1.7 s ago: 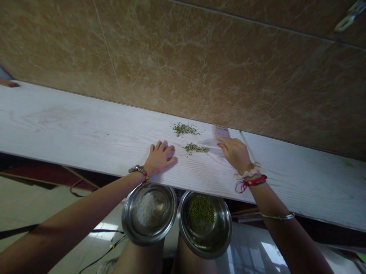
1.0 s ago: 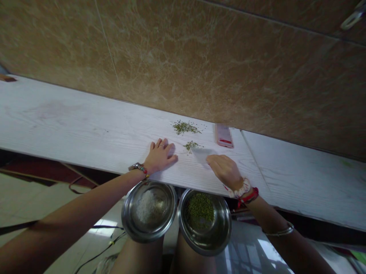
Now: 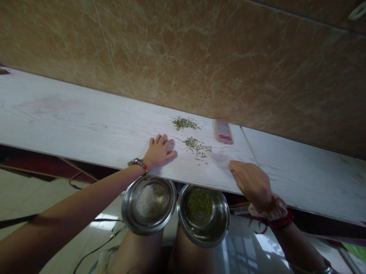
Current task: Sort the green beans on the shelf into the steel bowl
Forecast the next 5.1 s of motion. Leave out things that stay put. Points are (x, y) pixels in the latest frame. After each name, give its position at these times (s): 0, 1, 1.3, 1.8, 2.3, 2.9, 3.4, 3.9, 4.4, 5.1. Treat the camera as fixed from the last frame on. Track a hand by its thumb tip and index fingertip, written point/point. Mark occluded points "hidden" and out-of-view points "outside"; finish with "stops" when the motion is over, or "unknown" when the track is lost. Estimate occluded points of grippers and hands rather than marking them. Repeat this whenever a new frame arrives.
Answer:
clear plastic scraper card: (221, 161) (222, 167) (217, 169) (214, 169) (212, 163) (203, 151) (201, 153) (200, 161) (195, 164) (210, 166)
right hand: (233, 171)/(226, 167) (235, 177)/(227, 171) (230, 177)/(221, 172) (228, 178)/(221, 175) (224, 170)/(217, 167) (211, 154)/(206, 151) (212, 157)/(205, 154) (212, 163)/(204, 161) (206, 165)/(200, 164) (223, 168)/(216, 166)

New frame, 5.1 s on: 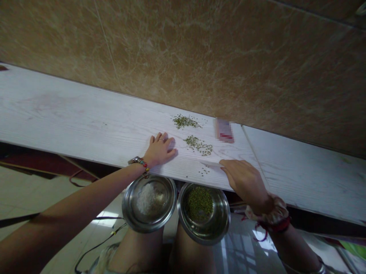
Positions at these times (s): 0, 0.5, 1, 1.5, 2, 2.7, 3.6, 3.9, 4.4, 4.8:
clear plastic scraper card: (212, 164) (204, 184) (187, 171) (207, 182) (218, 151) (213, 167) (215, 175) (221, 177) (222, 178) (221, 174)
right hand: (225, 167)/(217, 165) (221, 190)/(213, 190) (198, 169)/(192, 170) (226, 179)/(218, 182) (227, 152)/(223, 149) (225, 177)/(216, 172) (228, 187)/(218, 181) (238, 194)/(224, 181) (238, 191)/(226, 183) (239, 186)/(225, 177)

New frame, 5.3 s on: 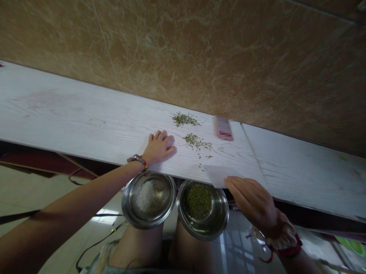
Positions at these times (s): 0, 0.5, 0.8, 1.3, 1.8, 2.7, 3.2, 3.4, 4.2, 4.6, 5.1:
clear plastic scraper card: (216, 175) (217, 176) (225, 178) (223, 181) (220, 174) (220, 171) (220, 174) (219, 181) (215, 196) (219, 167) (213, 166)
right hand: (236, 192)/(223, 184) (239, 194)/(223, 183) (248, 196)/(233, 183) (243, 198)/(229, 187) (239, 187)/(226, 180) (236, 178)/(224, 175) (235, 182)/(227, 178) (236, 186)/(227, 182) (235, 204)/(224, 197) (231, 172)/(224, 167) (227, 172)/(219, 167)

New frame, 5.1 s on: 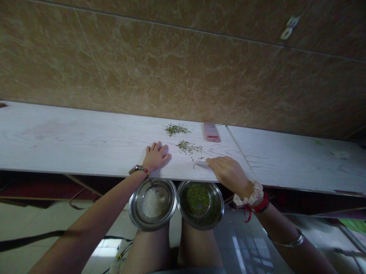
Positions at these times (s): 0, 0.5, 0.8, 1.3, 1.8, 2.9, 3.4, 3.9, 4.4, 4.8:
clear plastic scraper card: (201, 163) (199, 168) (198, 171) (198, 171) (199, 172) (203, 168) (199, 143) (189, 142) (190, 142) (193, 143)
right hand: (211, 165)/(206, 163) (210, 169)/(204, 168) (211, 173)/(205, 172) (210, 171)/(203, 171) (210, 173)/(202, 172) (212, 166)/(206, 164) (207, 141)/(202, 141) (198, 143)/(192, 143) (201, 143)/(193, 143) (203, 143)/(196, 145)

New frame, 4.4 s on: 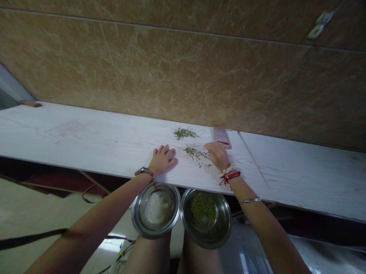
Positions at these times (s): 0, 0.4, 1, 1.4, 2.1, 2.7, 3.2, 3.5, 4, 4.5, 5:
clear plastic scraper card: (198, 147) (201, 149) (213, 158) (218, 162) (219, 165) (221, 166) (221, 167) (222, 168) (225, 171) stops
left hand: (174, 159)/(173, 152) (174, 159)/(173, 151) (174, 159)/(173, 152) (174, 159)/(173, 152) (175, 159)/(173, 152) (175, 159)/(173, 152) (175, 162)/(177, 157) (177, 164)/(180, 161) stops
right hand: (210, 149)/(201, 149) (211, 149)/(204, 151) (223, 156)/(214, 158) (230, 159)/(222, 161) (234, 162)/(225, 164) (237, 164)/(227, 166) (238, 167)/(227, 168) (239, 168)/(228, 169) (241, 169)/(229, 170) (243, 170)/(231, 170) (242, 172)/(230, 172)

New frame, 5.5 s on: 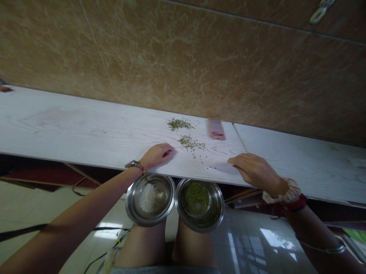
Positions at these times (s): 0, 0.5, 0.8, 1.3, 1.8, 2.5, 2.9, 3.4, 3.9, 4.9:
clear plastic scraper card: (221, 167) (221, 166) (212, 167) (214, 166) (217, 165) (221, 160) (213, 171) (210, 172) (218, 152) (216, 159)
left hand: (169, 153)/(173, 152) (169, 153)/(173, 152) (169, 153)/(174, 152) (169, 153)/(173, 152) (169, 153)/(173, 152) (170, 154)/(173, 152) (170, 154)/(173, 152) (173, 157)/(176, 144) (173, 157)/(175, 147) (173, 157)/(174, 149)
right hand: (236, 164)/(226, 164) (236, 168)/(226, 165) (227, 170)/(217, 166) (229, 162)/(219, 162) (231, 165)/(223, 164) (232, 161)/(223, 158) (223, 177)/(216, 174) (222, 177)/(216, 176) (228, 156)/(222, 153) (229, 161)/(220, 157)

